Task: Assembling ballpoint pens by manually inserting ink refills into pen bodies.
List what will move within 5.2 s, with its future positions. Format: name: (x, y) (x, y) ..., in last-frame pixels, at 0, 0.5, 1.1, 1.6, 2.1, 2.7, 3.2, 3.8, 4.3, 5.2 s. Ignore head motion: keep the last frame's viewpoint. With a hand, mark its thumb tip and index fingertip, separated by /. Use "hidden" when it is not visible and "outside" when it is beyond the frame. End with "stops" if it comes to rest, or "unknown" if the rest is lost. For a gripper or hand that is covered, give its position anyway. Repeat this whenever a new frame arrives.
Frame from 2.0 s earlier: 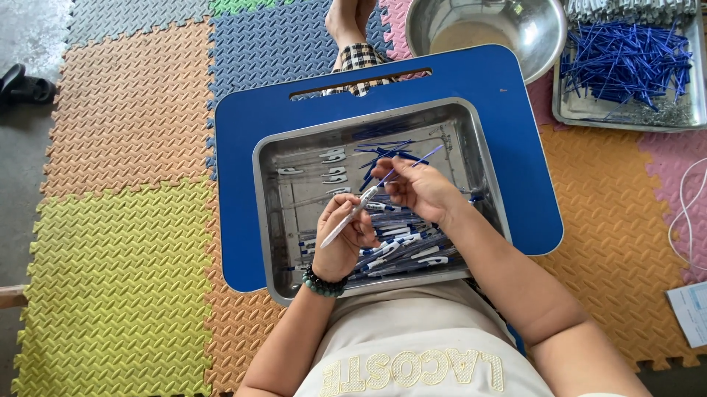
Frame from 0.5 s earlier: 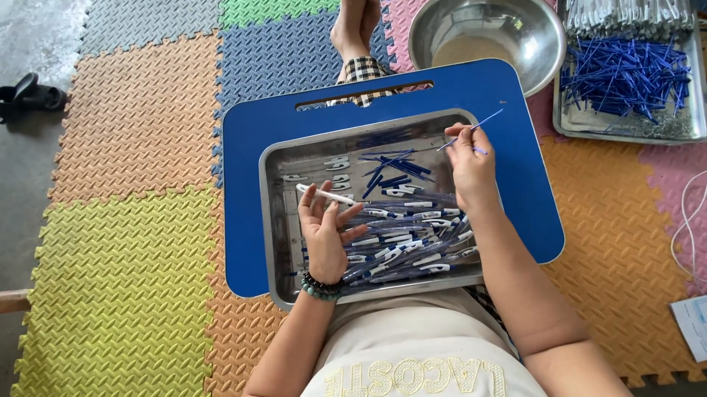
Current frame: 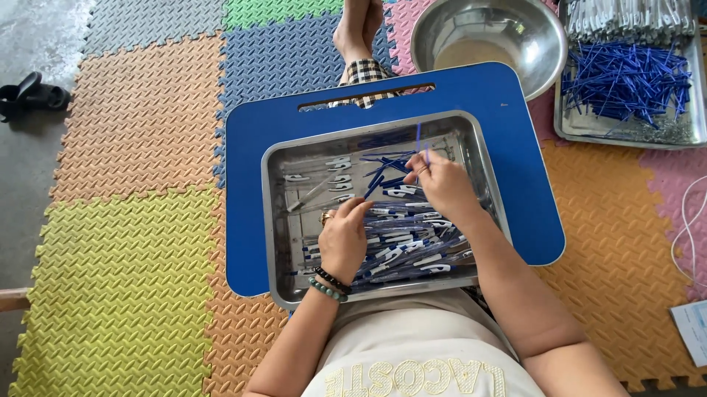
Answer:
clear pen body with white clip: hidden (370, 203) (353, 207) (368, 216) (374, 218) (375, 217) (378, 218) (380, 218) (379, 219) (389, 229)
blue ink refill: (419, 143) (452, 156) (415, 153) (418, 153) (436, 161) (413, 200) (416, 205) (421, 196) (412, 213) hidden
blue pen plunger: hidden hidden (341, 181) (357, 178) (365, 177) (367, 177) (370, 177) (370, 178) (366, 179) (393, 180)
left hand: (356, 220)/(372, 201) (367, 207)/(372, 200) (346, 210)/(350, 195) (360, 207)/(362, 190) (369, 213)/(370, 192) (370, 214)/(373, 194) (374, 216)/(373, 193) (376, 218)/(372, 195) (376, 216)/(371, 195) (388, 226)/(389, 202)
right hand: (410, 157)/(410, 169) (441, 144)/(424, 162) (417, 153)/(418, 152) (424, 155)/(424, 149) (424, 154)/(412, 175) (381, 209)/(391, 204) (382, 211)/(390, 209) (387, 209)/(398, 205) (382, 212)/(386, 210) (394, 157)/(392, 167)

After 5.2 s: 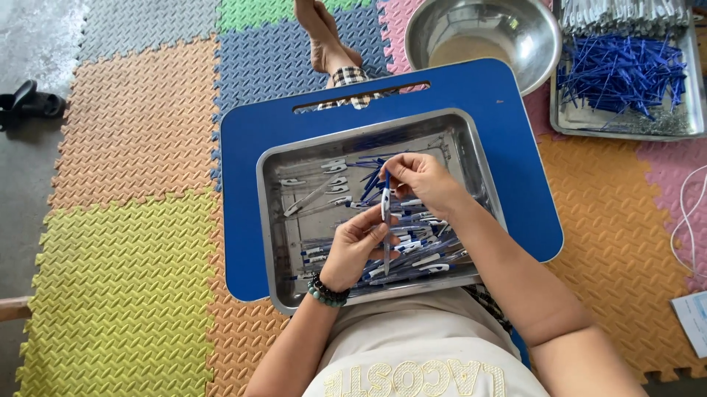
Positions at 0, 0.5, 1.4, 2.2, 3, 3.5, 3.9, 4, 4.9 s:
clear pen body with white clip: (386, 229) (388, 239) (351, 222) hidden (314, 222) stops
blue ink refill: hidden (386, 180) (395, 180) (405, 168) (409, 192) (411, 193) (424, 163) (419, 169) (407, 189)
blue pen plunger: (388, 180) (406, 153) hidden hidden hidden hidden hidden hidden hidden
left hand: (384, 226)/(385, 202) (385, 231)/(384, 202) (351, 212)/(365, 210) (330, 206)/(289, 184) (358, 210)/(360, 197) (384, 217)/(390, 199) (363, 211)/(366, 193) (361, 209)/(368, 193) (372, 217)/(371, 196)
right hand: (388, 157)/(387, 167) (409, 136)/(408, 137) (394, 169)/(392, 184) (404, 172)/(401, 172) (411, 204)/(411, 195) (409, 218)/(404, 210) (424, 151)/(406, 173) (419, 157)/(402, 180) (383, 205)/(388, 198)

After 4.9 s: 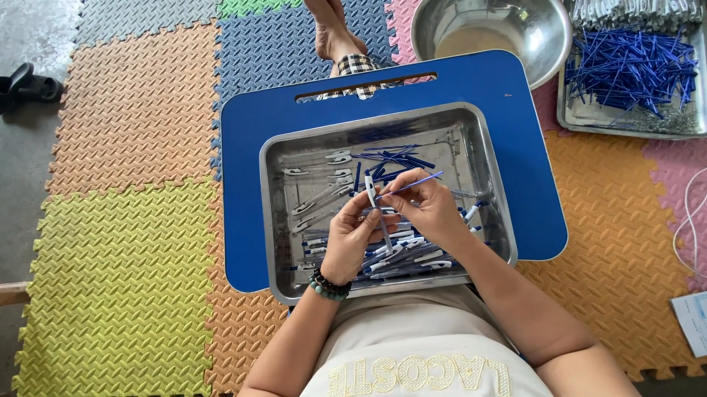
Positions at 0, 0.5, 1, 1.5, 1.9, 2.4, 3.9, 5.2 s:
clear pen body with white clip: (378, 212) (380, 213) (378, 211) (384, 218) (391, 224) (393, 233) hidden hidden
blue ink refill: (411, 184) (411, 194) (398, 225) hidden hidden hidden hidden hidden
blue pen plunger: (367, 173) (367, 174) (367, 169) (377, 174) (393, 178) (425, 151) hidden hidden
left hand: (375, 211)/(374, 190) (375, 211)/(374, 192) (374, 208)/(373, 189) (380, 212)/(383, 191) (389, 220)/(394, 199) (393, 226)/(399, 206) (304, 192)/(311, 178) (311, 194)/(325, 176)
right hand: (386, 200)/(392, 192) (382, 206)/(387, 199) (379, 213)/(376, 208) (407, 171)/(400, 143) (392, 162)/(393, 169) (434, 124)/(428, 127) (398, 172)/(395, 180) (409, 190)/(411, 182)

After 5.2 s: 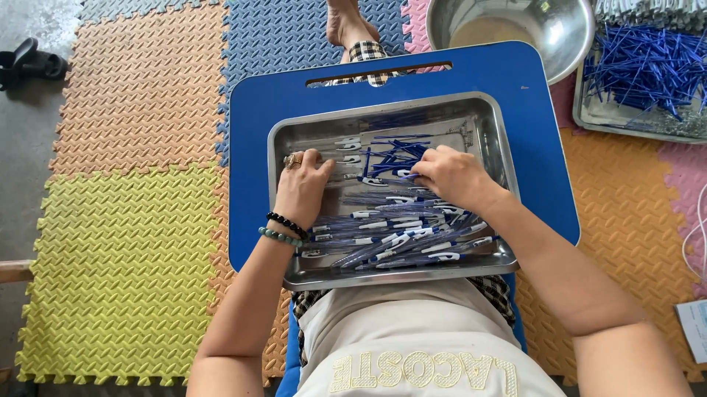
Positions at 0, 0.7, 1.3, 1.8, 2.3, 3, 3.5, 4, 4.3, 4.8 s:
clear pen body with white clip: hidden hidden (384, 192) (388, 197) (387, 195) (386, 198) (396, 214) (400, 225) (398, 217) (373, 218)
blue ink refill: hidden hidden (433, 142) (420, 164) (420, 169) (423, 153) hidden hidden hidden hidden
blue pen plunger: hidden hidden (369, 150) (378, 155) (376, 152) (378, 155) (398, 167) (434, 152) hidden hidden
left hand: (319, 182)/(334, 164) (365, 191)/(354, 158) (383, 193)/(383, 164) (386, 200)/(388, 173) (384, 198)/(386, 171) (383, 200)/(384, 172) (394, 210)/(399, 183) (397, 220)/(404, 187) (393, 212)/(399, 184) (377, 198)/(388, 191)
right hand: (419, 181)/(421, 173) (418, 171)/(422, 163) (435, 124)/(411, 146) (394, 180)/(400, 173) (387, 183)/(397, 176) (418, 168)/(412, 151) (393, 154)/(400, 168) (439, 117)/(434, 130) (415, 143)/(406, 143) (406, 177)/(392, 180)

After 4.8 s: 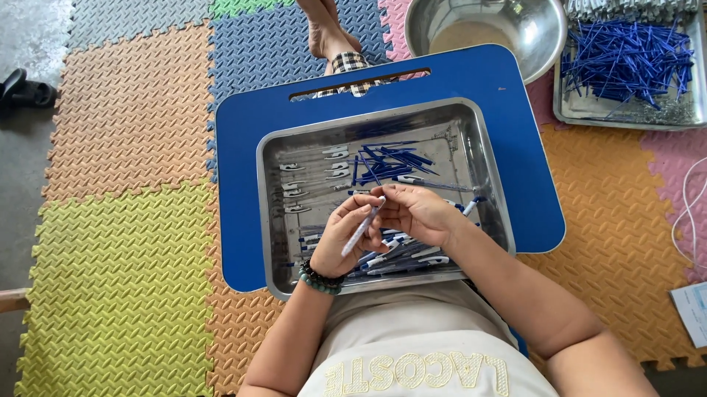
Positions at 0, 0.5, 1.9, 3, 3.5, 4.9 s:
clear pen body with white clip: (362, 226) (347, 225) hidden hidden hidden hidden
clear pen body with white clip: hidden hidden hidden hidden (335, 286) (362, 204)
blue ink refill: hidden (399, 184) (429, 174) (446, 177) hidden (398, 158)
left hand: (364, 207)/(375, 199) (356, 205)/(365, 202) (333, 176)/(341, 166) (347, 243)/(339, 235) (351, 302)/(336, 288) (355, 197)/(358, 182)
right hand: (391, 184)/(379, 188) (404, 175)/(389, 178) (432, 188)/(437, 178) (458, 188)/(465, 182) (456, 196)/(460, 196) (379, 167)/(385, 165)

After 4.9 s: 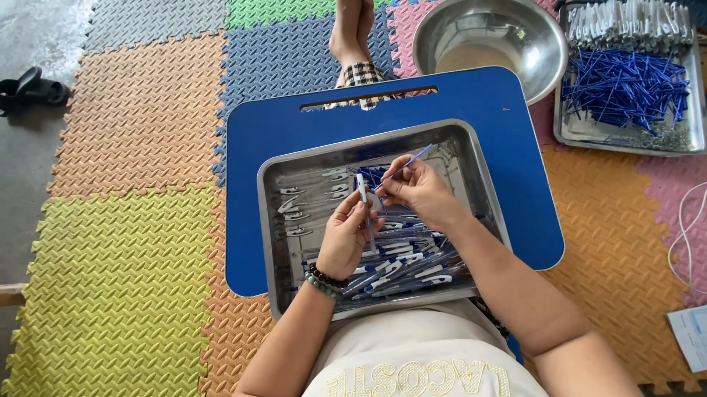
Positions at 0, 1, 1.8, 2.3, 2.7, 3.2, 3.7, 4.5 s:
clear pen body with white clip: (366, 211) (366, 203) (367, 205) (377, 211) (379, 211) (377, 211) (380, 221) (379, 236)
blue ink refill: (404, 167) (402, 188) (404, 182) hidden hidden hidden hidden hidden
blue pen plunger: (359, 172) (365, 169) (367, 170) (386, 172) (391, 177) (388, 177) (412, 159) (414, 163)
left hand: (360, 203)/(363, 189) (361, 202)/(368, 187) (361, 201)/(367, 187) (373, 205)/(381, 190) (375, 207)/(383, 191) (373, 205)/(382, 191) (378, 211)/(387, 198) (376, 220)/(383, 189)
right hand: (385, 175)/(391, 173) (371, 199)/(377, 194) (382, 188)/(383, 166) (390, 167)/(391, 174) (388, 167)/(388, 177) (389, 172)/(386, 176) (427, 138)/(416, 135) (423, 138)/(419, 142)

